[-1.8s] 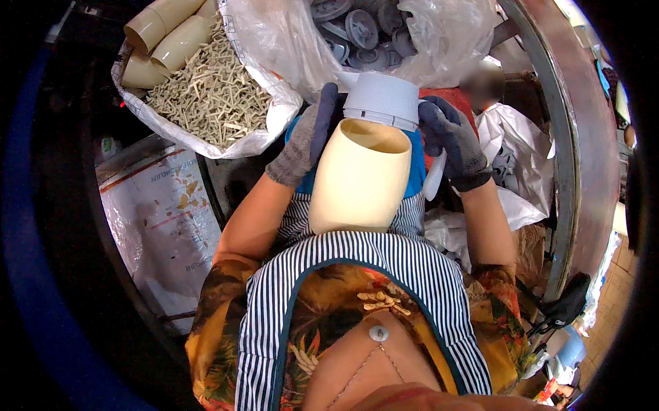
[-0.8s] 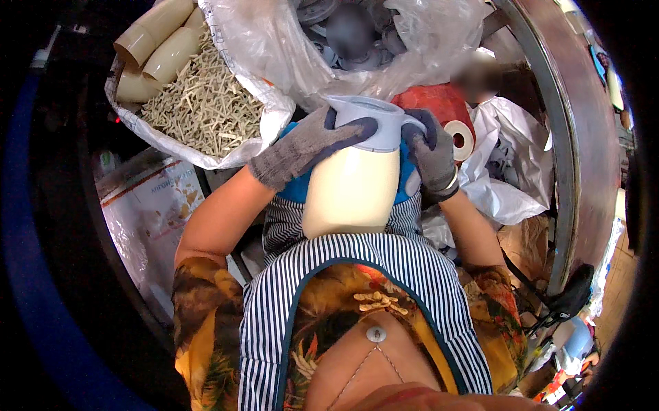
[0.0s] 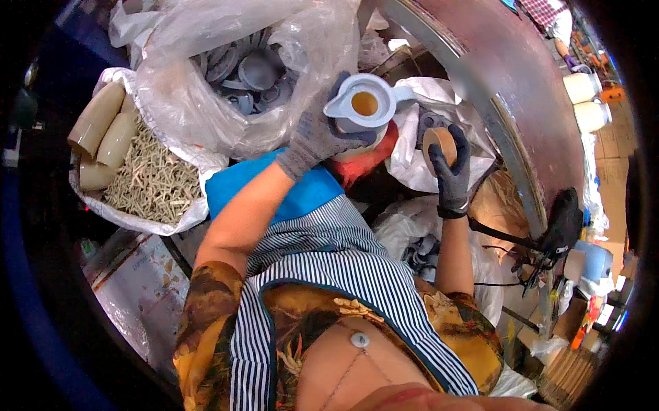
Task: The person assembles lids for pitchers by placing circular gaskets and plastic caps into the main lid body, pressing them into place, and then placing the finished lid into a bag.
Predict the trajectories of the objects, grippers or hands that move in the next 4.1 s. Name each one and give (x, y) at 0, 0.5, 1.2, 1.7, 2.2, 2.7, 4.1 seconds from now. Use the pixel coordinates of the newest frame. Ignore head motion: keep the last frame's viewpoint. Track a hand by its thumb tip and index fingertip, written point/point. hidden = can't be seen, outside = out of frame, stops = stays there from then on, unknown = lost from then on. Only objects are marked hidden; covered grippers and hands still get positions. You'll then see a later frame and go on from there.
cream plastic pitcher body: (359, 142) (371, 137) (240, 151) (151, 171) (166, 155) (215, 190) hidden
grey-blue pitcher top with handle: (366, 103) (380, 104) (220, 158) (121, 215) (127, 204) (154, 234) hidden
beige ring-shaped roll: (440, 148) (417, 75) hidden hidden hidden (371, 139) (371, 139)
grey round base cap: hidden hidden hidden hidden (240, 81) (287, 151) hidden
left hand: (369, 142)/(347, 82) (379, 140)/(358, 84) (413, 115)/(390, 98) (125, 215)/(132, 208) (162, 203)/(148, 192) (172, 202)/(169, 188) (285, 149)/(283, 107)
right hand: (436, 147)/(451, 127) (442, 63)/(442, 40) (414, 136)/(423, 122) (274, 80)/(272, 68) (249, 86)/(238, 63) (287, 174)/(269, 118) unknown

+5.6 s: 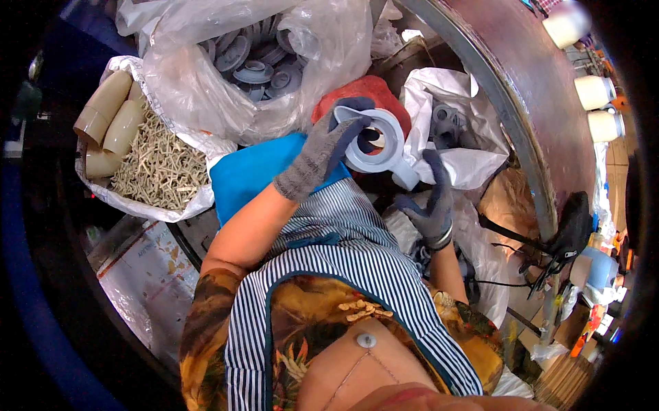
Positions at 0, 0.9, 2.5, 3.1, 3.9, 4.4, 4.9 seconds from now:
grey-blue pitcher top with handle: (373, 141) (377, 94) (381, 118) stops
cream plastic pitcher body: hidden hidden hidden hidden (161, 258) (161, 271) (229, 238)
left hand: (366, 121)/(374, 108) (240, 138)/(223, 121) (175, 255)/(177, 253) (201, 276)/(205, 271) (143, 274)/(148, 295) (140, 266)/(140, 268) (183, 242)/(195, 209)
right hand: (398, 194)/(426, 158) (385, 119)/(410, 109) (284, 114)/(278, 101) (285, 115)/(281, 101) (292, 114)/(291, 99) (286, 122)/(279, 104) (268, 283)/(209, 197)

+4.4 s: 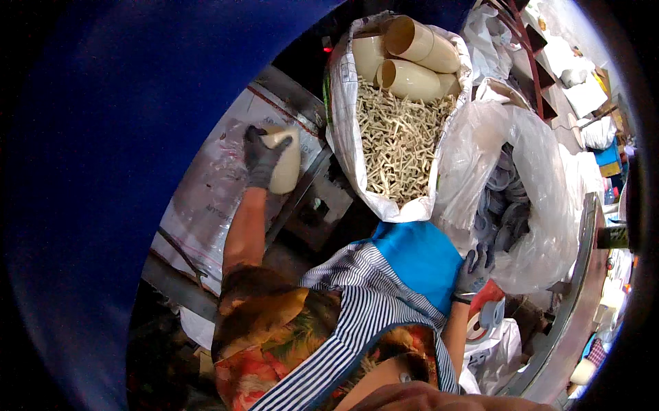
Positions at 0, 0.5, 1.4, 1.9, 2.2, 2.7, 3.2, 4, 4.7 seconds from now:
grey-blue pitcher top with handle: (492, 313) (492, 313) (492, 313) (492, 313) (492, 313) (492, 313) (511, 298) (480, 268) (475, 269)
cream plastic pitcher body: (281, 159) (430, 277) (420, 277) (434, 276) (426, 304) (465, 287) (439, 300) (437, 291) (434, 292)
cream plastic sprue: hidden (426, 286) (447, 237) (457, 208) (462, 232) hidden hidden hidden hidden
left hand: (282, 132)/(268, 126) (403, 228)/(423, 225) (413, 318)/(421, 302) (453, 161)/(441, 191) (453, 183)/(451, 218) (481, 255)/(493, 241) (461, 273)/(468, 270) (456, 265)/(478, 245) (463, 278)/(478, 267)
right hand: (471, 254)/(481, 244) (425, 329)/(485, 271) (399, 309)/(453, 274) (411, 318)/(468, 277) (404, 339)/(462, 285) (442, 334)/(475, 311) (510, 322)/(507, 315) (495, 284)/(484, 285) (482, 285)/(483, 282)

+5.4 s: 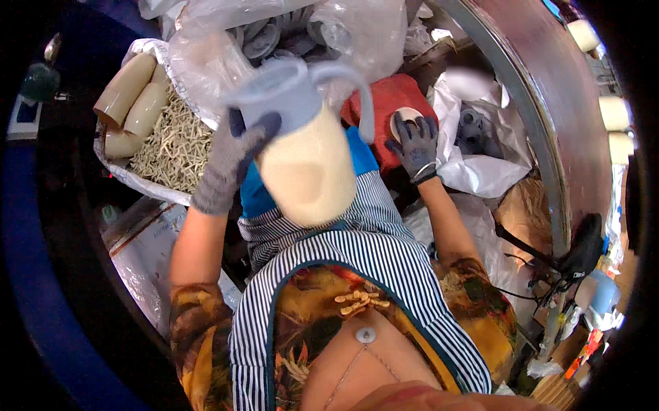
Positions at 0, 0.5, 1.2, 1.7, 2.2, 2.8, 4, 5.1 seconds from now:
beige ring-shaped roll: (406, 124) (514, 131) (479, 88) (414, 123) (413, 127) stops
grey-blue pitcher top with handle: (278, 97) (401, 88) (399, 92) (218, 126) (175, 222) (203, 200) (208, 239) hidden
cream plastic pitcher body: (307, 170) (388, 129) (381, 129) (287, 94) (192, 169) (244, 140) (286, 198) hidden
grey round base cap: hidden hidden hidden hidden hidden (403, 117) (368, 171) hidden
left hand: (276, 119)/(267, 89) (402, 119)/(384, 63) (388, 113)/(355, 49) (228, 118)/(209, 89) (156, 211)/(157, 205) (182, 187)/(181, 172) (212, 216)/(209, 196) (263, 119)/(253, 102)
right hand: (392, 138)/(399, 111) (532, 137)/(548, 116) (507, 74)/(501, 58) (397, 132)/(408, 111) (272, 47)/(280, 35) (418, 129)/(423, 111) (350, 183)/(346, 139) (598, 146)/(602, 135)

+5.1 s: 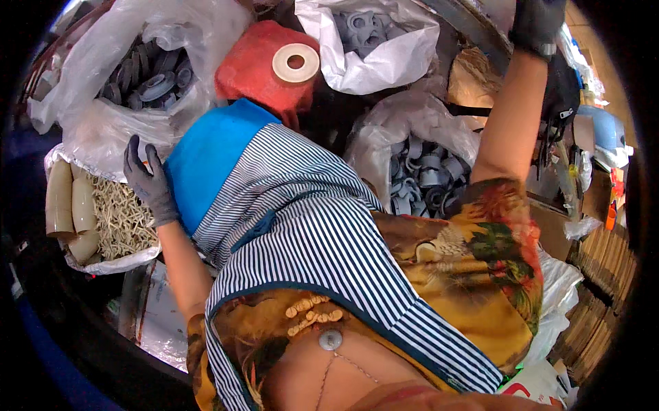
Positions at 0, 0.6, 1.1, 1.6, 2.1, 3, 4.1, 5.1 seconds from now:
grey-blue pitcher top with handle: hidden hidden (425, 145) (281, 86) (336, 100) (257, 54) (257, 64) (257, 64)
cream plastic pitcher body: hidden hidden hidden hidden hidden hidden (166, 327) (227, 172)
left hand: (149, 145)/(135, 137) (149, 142)/(139, 139) (154, 130)/(136, 123) (265, 85)/(250, 68) (146, 134)/(124, 129) (159, 167)/(139, 170) (175, 317)/(190, 342) (184, 303)/(160, 300)

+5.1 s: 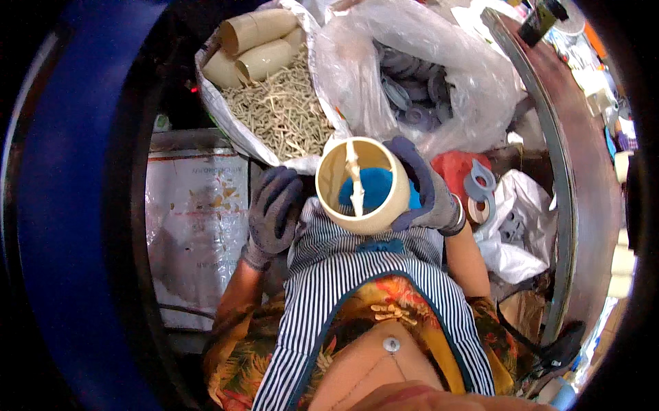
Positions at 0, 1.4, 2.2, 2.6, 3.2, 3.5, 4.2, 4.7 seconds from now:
beige ring-shaped roll: (479, 208) (479, 208) (479, 208) (479, 208) (479, 208) (475, 184) (580, 218) (519, 142)
grey-blue pitcher top with handle: (479, 181) (479, 181) (407, 146) (405, 147) (410, 154) (399, 140) (495, 158) (495, 165)
cream plastic pitcher body: (362, 186) (369, 199) (373, 217) (375, 220) (374, 221) (347, 214) (450, 189) (453, 193)
left hand: (301, 210)/(298, 184) (399, 149)/(413, 140) (377, 134)/(405, 154) (377, 133)/(403, 151) (399, 170)/(409, 148) (390, 147)/(387, 133) (481, 180)/(492, 138) (479, 187)/(491, 142)
right hand: (395, 232)/(395, 144) (433, 193)/(417, 150) (443, 150)/(433, 152) (439, 150)/(429, 148) (435, 163)/(435, 156) (470, 181)/(487, 170) (571, 208)/(580, 199) (529, 132)/(535, 122)

